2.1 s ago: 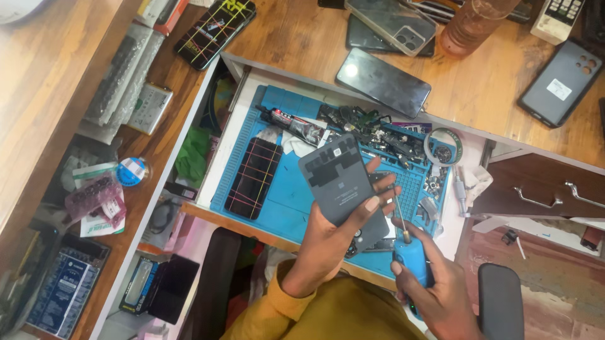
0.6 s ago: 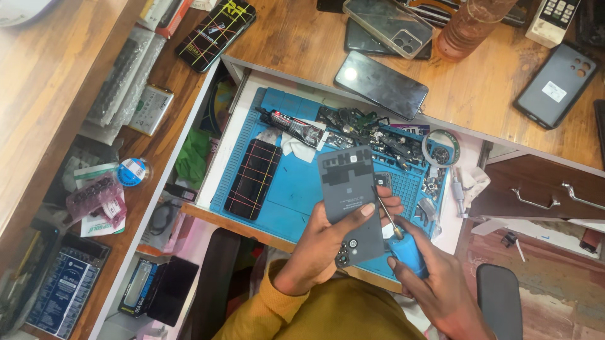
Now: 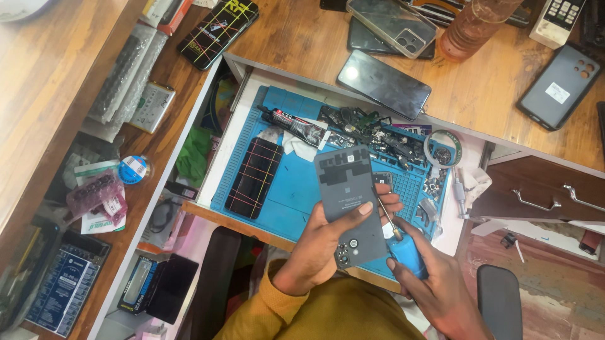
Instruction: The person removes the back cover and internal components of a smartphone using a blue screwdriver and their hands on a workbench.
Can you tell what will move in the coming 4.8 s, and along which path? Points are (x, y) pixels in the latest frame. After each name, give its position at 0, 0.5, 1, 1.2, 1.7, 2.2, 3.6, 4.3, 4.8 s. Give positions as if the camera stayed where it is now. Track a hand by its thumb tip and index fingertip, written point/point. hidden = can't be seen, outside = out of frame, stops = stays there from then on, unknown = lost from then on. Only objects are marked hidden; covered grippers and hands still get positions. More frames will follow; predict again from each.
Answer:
gray phone back cover: (351, 206) (351, 209) (354, 214) (353, 214) (353, 221) (350, 223) (355, 238) (359, 242) (357, 222)
blue electric screwdriver: (406, 258) (406, 257) (406, 256) (406, 256) (418, 249) (409, 264) (403, 264) (406, 259) (419, 264)
left hand: (368, 203)/(384, 189) (369, 207)/(384, 189) (372, 211)/(387, 190) (370, 211)/(385, 188) (374, 220)/(387, 190) (358, 206)/(379, 173) (352, 191)/(381, 186) (358, 195)/(387, 187) (331, 182)/(350, 151)
right hand: (388, 263)/(395, 220) (389, 263)/(396, 221) (391, 259)/(399, 216) (393, 259)/(400, 216) (406, 245)/(421, 208) (382, 261)/(389, 227) (387, 266)/(386, 223) (394, 261)/(396, 221) (391, 263)/(404, 224)

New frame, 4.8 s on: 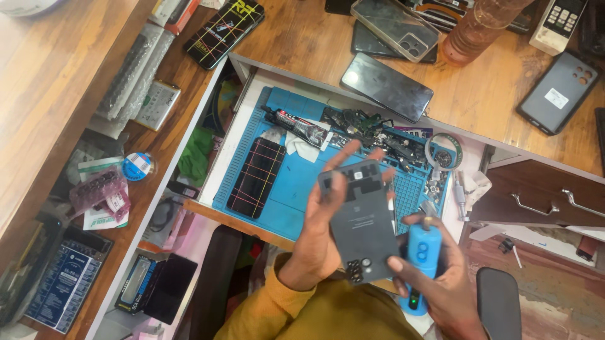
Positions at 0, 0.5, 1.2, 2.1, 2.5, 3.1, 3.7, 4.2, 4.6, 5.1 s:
gray phone back cover: (360, 222) (406, 248) (378, 216) (377, 200) (331, 176) (315, 184) (312, 190) (307, 193) (300, 195) (298, 199)
blue electric screwdriver: (421, 264) (498, 270) (490, 247) (438, 231) (461, 252) (392, 298) (389, 300) stops
left hand: (335, 181)/(354, 151) (379, 281)/(381, 215) (378, 239)/(391, 166) (347, 191)/(389, 169) (357, 184)/(346, 133) (348, 165)/(346, 135) (341, 168)/(341, 163) (335, 170)/(332, 163) (342, 170)/(331, 162) (352, 171)/(331, 166)
right hand: (393, 263)/(406, 225) (471, 290)/(483, 231) (452, 236)/(486, 205) (459, 190)/(447, 162) (450, 242)/(449, 202) (377, 304)/(374, 254) stops

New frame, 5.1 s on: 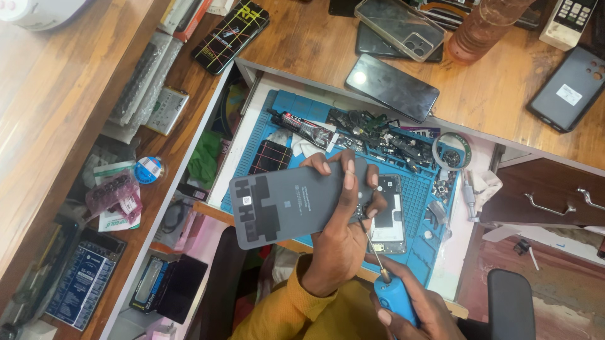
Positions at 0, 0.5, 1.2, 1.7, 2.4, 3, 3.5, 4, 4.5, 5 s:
left hand: (353, 174)/(332, 169) (353, 175)/(332, 171) (349, 180)/(328, 170) (347, 180)/(328, 164) (349, 180)/(334, 163) (347, 181)/(337, 163) (341, 183)/(331, 172) (339, 184)/(331, 169) (330, 178)/(344, 165) (328, 179)/(340, 170)

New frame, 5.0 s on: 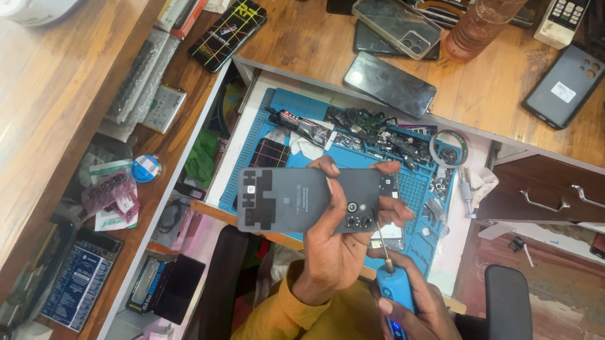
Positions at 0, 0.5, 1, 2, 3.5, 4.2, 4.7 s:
gray phone back cover: (308, 200) (310, 195) (356, 217) (357, 226) (348, 171) stops
blue electric screwdriver: (397, 299) (401, 297) (501, 296) (537, 281) (429, 258) (405, 261) (413, 257)
left hand: (329, 176)/(341, 167) (331, 175)/(346, 168) (376, 208)/(407, 185) (405, 201)/(431, 169) (340, 183)/(321, 157) (408, 185)/(425, 186) (403, 204)/(415, 195)
right hand: (379, 299)/(376, 252) (384, 297)/(384, 250) (461, 282)/(476, 224) (523, 235)/(554, 201) (448, 219)/(417, 217) (408, 228)/(396, 213) (399, 253)/(400, 248)

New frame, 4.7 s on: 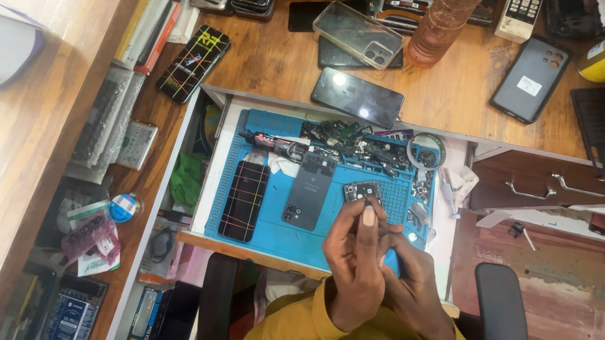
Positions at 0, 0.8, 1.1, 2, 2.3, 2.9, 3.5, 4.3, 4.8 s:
blue electric screwdriver: (390, 264) (407, 285) (417, 306) (458, 304) (497, 207) (457, 82) (467, 71) (465, 79) (465, 79)
left hand: (367, 217)/(379, 205) (386, 215)/(408, 215) (391, 228)/(411, 235) (345, 210)/(362, 214) (413, 257)/(422, 258) (425, 296)/(418, 289) (332, 219)/(331, 206) (353, 176)/(354, 173) (485, 290)/(506, 264)
right hand: (376, 262)/(377, 257) (405, 248)/(388, 250) (417, 251)/(406, 278) (459, 238)/(459, 264) (494, 167)/(483, 138) (453, 61)/(489, 20) (451, 79)/(492, 36) (348, 238)/(389, 191) (347, 232)/(388, 187)

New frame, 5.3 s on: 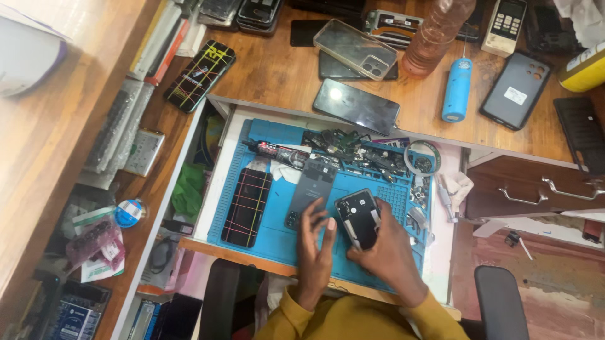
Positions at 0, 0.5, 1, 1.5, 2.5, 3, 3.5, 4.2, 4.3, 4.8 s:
blue electric screwdriver: (457, 90) (457, 90) (457, 90) (457, 90) (392, 301) (381, 309) (402, 301) (401, 289) stops
opened smartphone body: (361, 223) (360, 206) (295, 190) (307, 218) (322, 176) (291, 190) (289, 232) (295, 198) (295, 201) (290, 202)
left hand: (327, 220)/(322, 199) (318, 190)/(367, 170) (262, 217)/(288, 147) (271, 197)/(284, 158) (279, 178)/(314, 126) (263, 208)/(279, 156) (307, 260)/(293, 184) (272, 214)/(282, 159) (277, 217)/(287, 163) (268, 217)/(276, 164)
right hand: (349, 251)/(373, 201) (428, 189)/(422, 171) (344, 290)/(331, 263) (467, 119)/(493, 102) (402, 303)/(366, 279) (381, 314)/(357, 285) (396, 312)/(376, 270) (393, 283)/(377, 251) (397, 286)/(377, 254) (398, 281)/(377, 253)

